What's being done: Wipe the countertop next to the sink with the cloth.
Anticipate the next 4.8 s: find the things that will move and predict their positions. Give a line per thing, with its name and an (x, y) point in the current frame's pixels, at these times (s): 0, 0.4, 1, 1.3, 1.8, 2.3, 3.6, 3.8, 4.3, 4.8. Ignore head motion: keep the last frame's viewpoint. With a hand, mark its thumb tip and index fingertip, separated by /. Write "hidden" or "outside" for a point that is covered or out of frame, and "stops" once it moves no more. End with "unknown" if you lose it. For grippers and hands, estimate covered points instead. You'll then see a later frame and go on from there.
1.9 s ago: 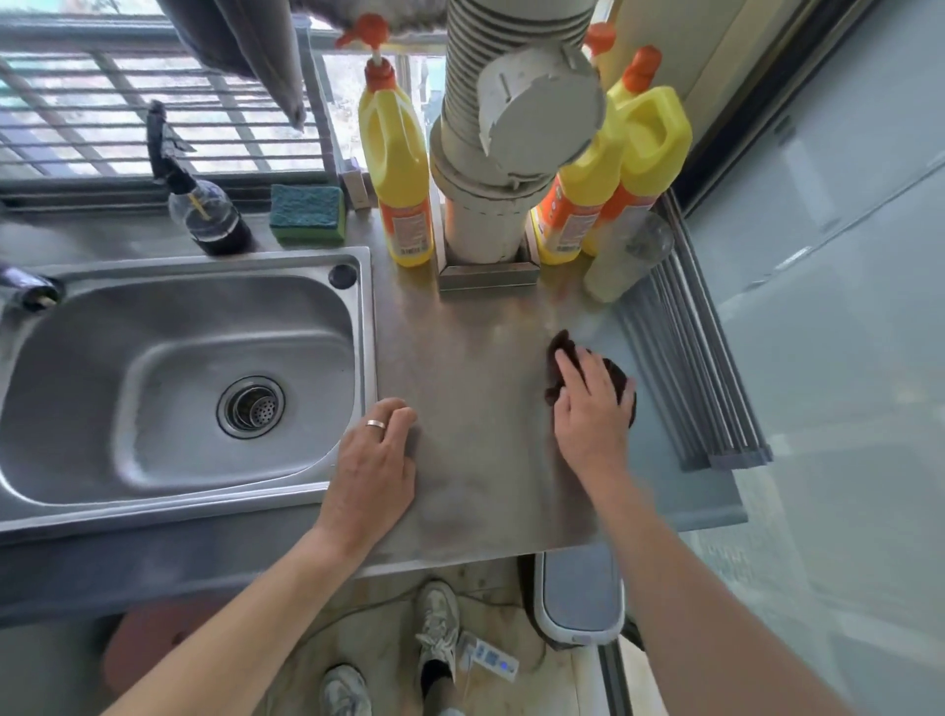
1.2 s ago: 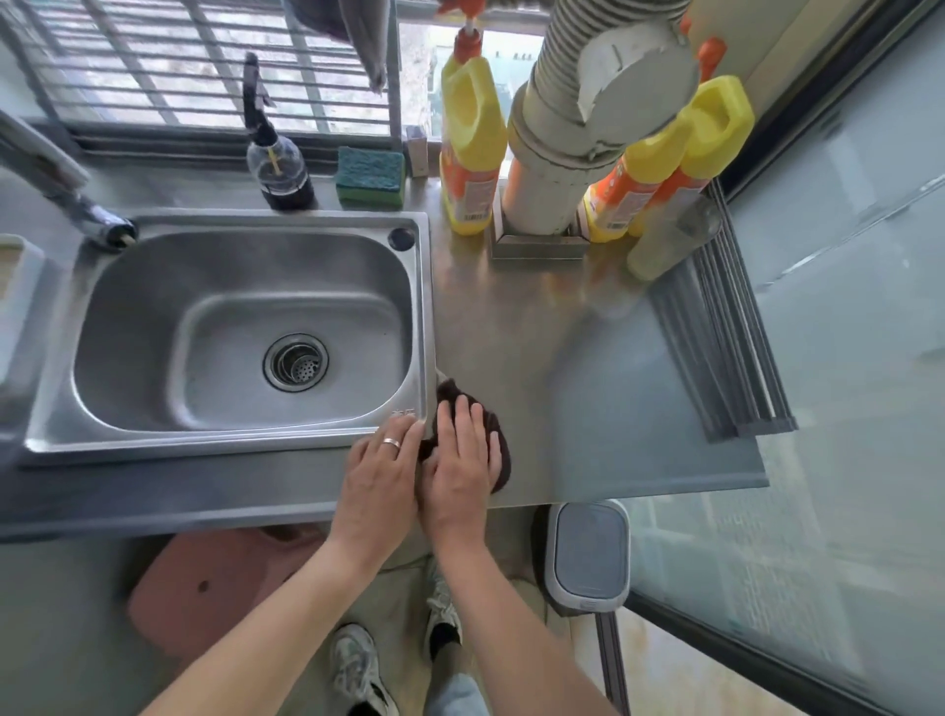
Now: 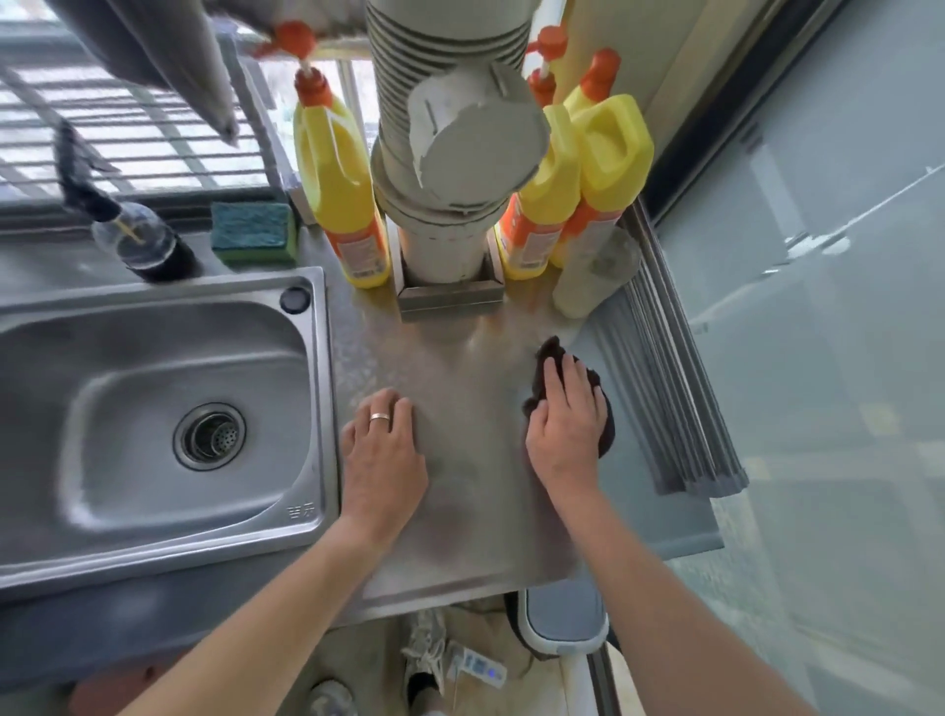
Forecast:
dark brown cloth: (569, 396) (380, 355) (369, 355) (378, 510) (198, 608) (7, 637) (364, 548) (403, 477) (368, 334) (372, 440)
left hand: (404, 466)/(408, 417) (325, 424)/(328, 389) (244, 517)/(266, 469) (214, 597)/(236, 540) (81, 651)/(102, 596) outside (207, 559)/(226, 512) (217, 530)/(235, 483) (234, 494)/(250, 451) (220, 547)/(234, 501)
right hand: (549, 402)/(555, 363) (352, 366)/(347, 327) (336, 373)/(339, 338) (353, 539)/(350, 489) (159, 648)/(154, 600) outside (366, 585)/(336, 549) (400, 507)/(380, 474) (338, 358)/(344, 318) (350, 459)/(348, 420)

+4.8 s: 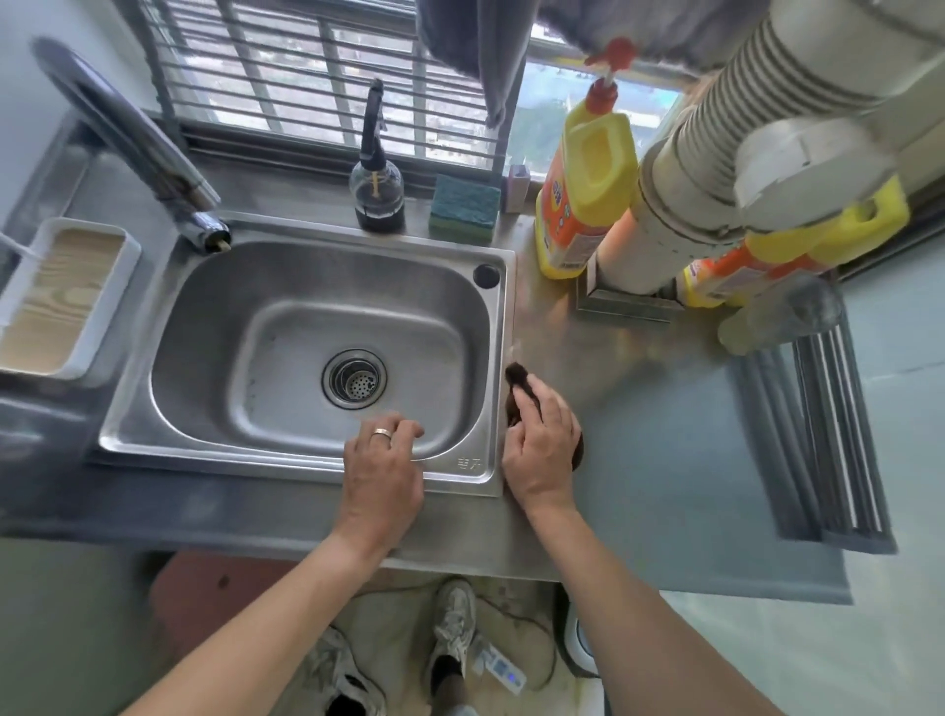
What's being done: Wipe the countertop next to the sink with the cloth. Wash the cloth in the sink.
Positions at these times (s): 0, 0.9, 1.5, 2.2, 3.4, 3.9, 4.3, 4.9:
dark brown cloth: (540, 416) (527, 455) (507, 488) (355, 392) (305, 335) (297, 337) (312, 340) (313, 340)
left hand: (400, 476)/(418, 439) (404, 496)/(422, 461) (391, 493)/(408, 461) (214, 431)/(227, 375) (235, 228)/(212, 247) (206, 236)/(199, 241) (268, 332)/(330, 350) (295, 332)/(325, 341)
right hand: (520, 428)/(516, 393) (504, 464)/(507, 436) (471, 501)/(472, 486) (369, 357)/(340, 356) (314, 294)/(279, 305) (316, 283)/(275, 306) (315, 299)/(295, 310) (299, 290)/(306, 305)

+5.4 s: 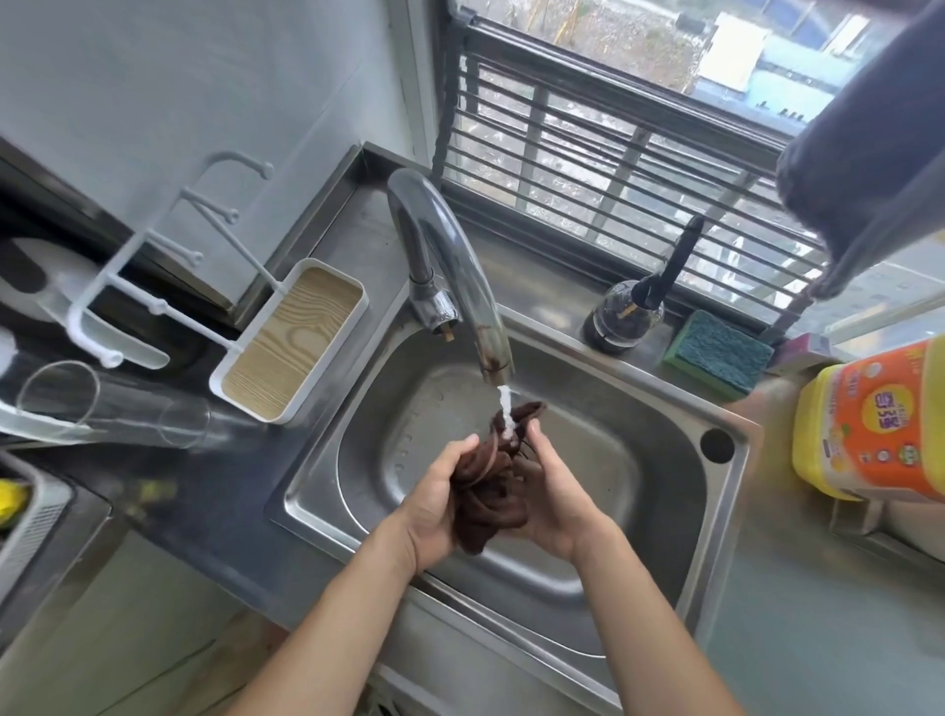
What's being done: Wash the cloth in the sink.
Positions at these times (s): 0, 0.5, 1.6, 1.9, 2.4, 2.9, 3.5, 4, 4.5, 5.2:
dark brown cloth: (492, 481) (500, 473) (486, 458) (508, 469) (496, 456) (513, 467) (510, 460) (491, 467) (494, 464) (513, 452)
left hand: (480, 441)/(514, 461) (459, 427)/(510, 448) (465, 428)/(470, 429) (497, 427)/(509, 439) (466, 418)/(494, 424) (484, 430)/(498, 447) (497, 422)/(516, 437) (477, 436)/(498, 444) (482, 420)/(517, 451) (485, 426)/(519, 450)
right hand: (526, 428)/(480, 460) (520, 443)/(508, 404) (510, 435)/(511, 423) (517, 424)/(506, 436) (516, 417)/(491, 421) (559, 412)/(526, 433) (511, 417)/(498, 439) (488, 443)/(479, 438) (509, 411)/(500, 449) (496, 419)/(501, 447)

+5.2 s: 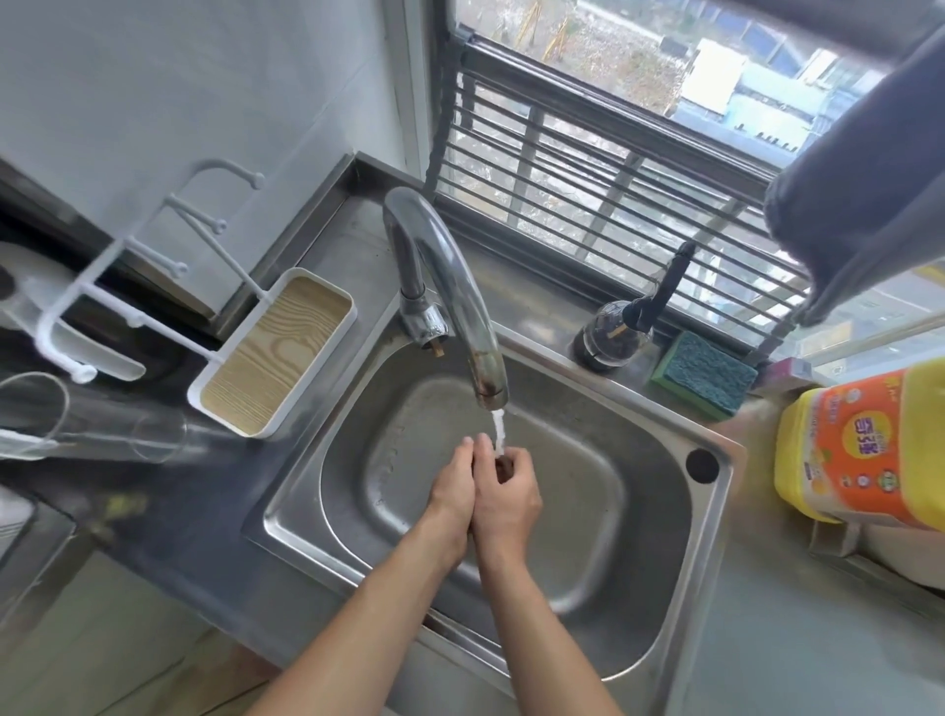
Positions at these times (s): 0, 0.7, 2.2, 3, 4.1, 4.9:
dark brown cloth: (501, 469) (496, 488) (495, 477) (489, 488) (492, 482) (483, 490)
left hand: (473, 443)/(507, 468) (445, 476)/(458, 475) (471, 450)/(478, 444) (486, 435)/(498, 464) (497, 443)/(508, 479) (486, 447)/(495, 479)
right hand: (484, 436)/(488, 465) (540, 456)/(515, 459) (519, 441)/(517, 450) (504, 435)/(496, 465) (512, 433)/(497, 464) (503, 436)/(490, 464)

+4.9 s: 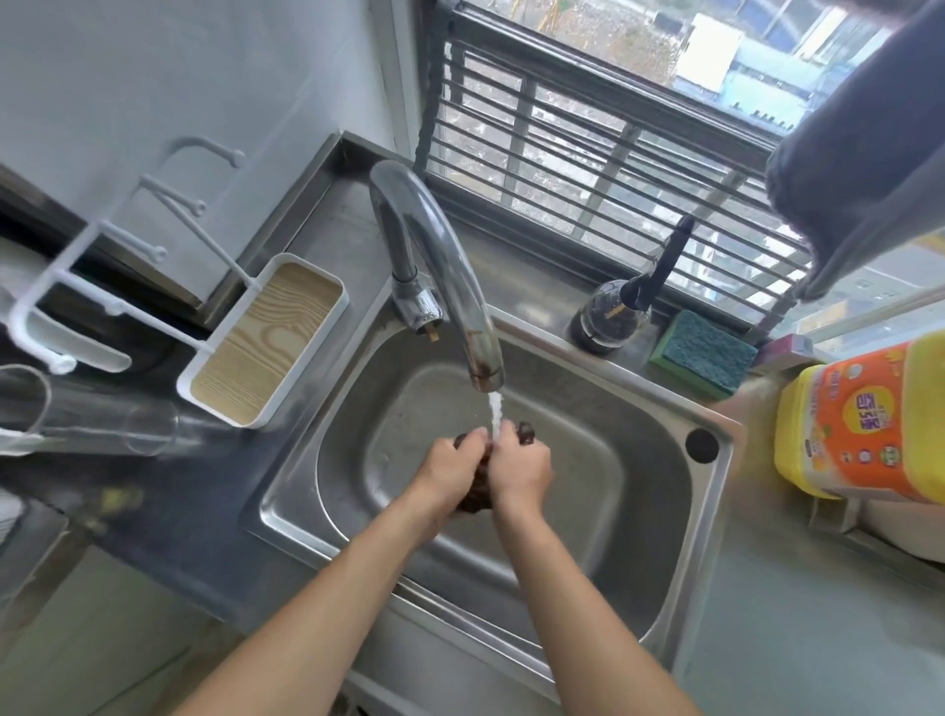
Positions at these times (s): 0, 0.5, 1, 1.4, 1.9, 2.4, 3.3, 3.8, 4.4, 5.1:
dark brown cloth: (481, 475) (482, 466) (487, 479) (495, 461) (477, 467) (467, 456) (505, 458) (500, 465) (496, 449) (473, 496)
left hand: (484, 432)/(494, 464) (483, 489)/(473, 473) (492, 484)/(482, 470) (450, 428)/(457, 447) (477, 418)/(486, 459) (463, 411)/(472, 444) (498, 429)/(511, 466) (487, 432)/(497, 472) (465, 420)/(476, 440) (492, 425)/(504, 446)
right hand: (501, 421)/(488, 450) (512, 421)/(488, 450) (504, 442)/(490, 450) (531, 445)/(526, 445) (505, 428)/(485, 446) (478, 437)/(462, 454) (535, 401)/(517, 420) (527, 409)/(508, 430) (543, 400)/(528, 410) (513, 417)/(495, 440)

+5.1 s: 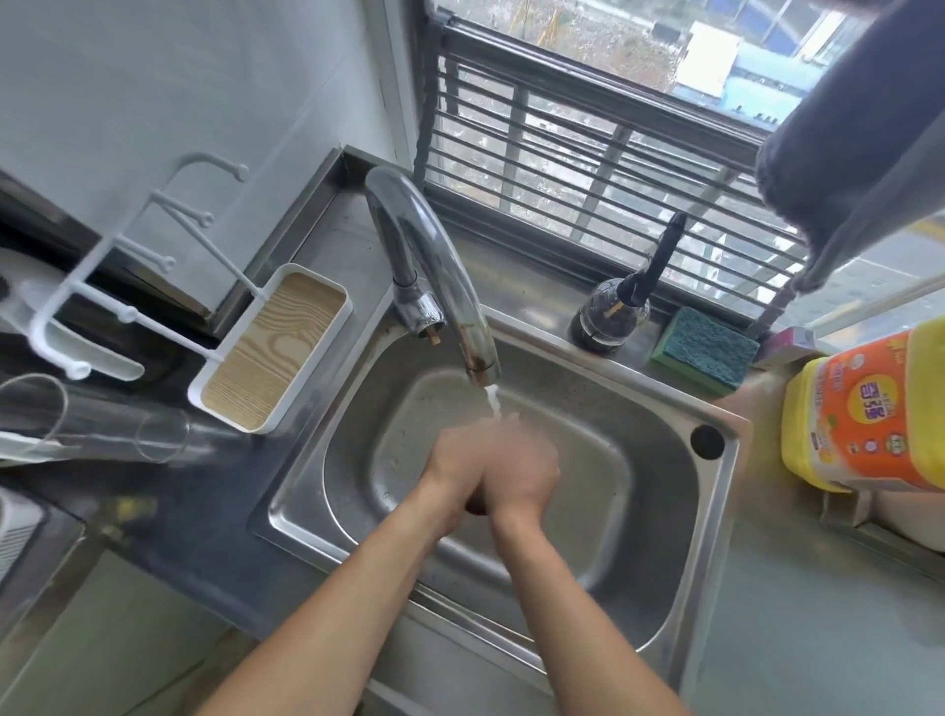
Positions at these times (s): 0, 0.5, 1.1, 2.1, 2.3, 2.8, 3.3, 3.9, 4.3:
dark brown cloth: (478, 496) (457, 468) (483, 458) (467, 448) (466, 458) (483, 471) (488, 450) (462, 476) (477, 430)
left hand: (495, 425)/(508, 445) (430, 406)/(450, 425) (446, 400)/(474, 423) (428, 396)/(453, 417) (447, 408)/(474, 429) (481, 416)/(505, 453) (466, 410)/(463, 434) (459, 382)/(467, 442) (468, 416)/(442, 413)
right hand: (516, 417)/(499, 441) (471, 437)/(463, 453) (526, 428)/(488, 439) (499, 463)/(481, 443) (474, 472)/(469, 436) (511, 412)/(488, 431) (526, 405)/(520, 425) (484, 424)/(469, 455) (493, 414)/(508, 413)

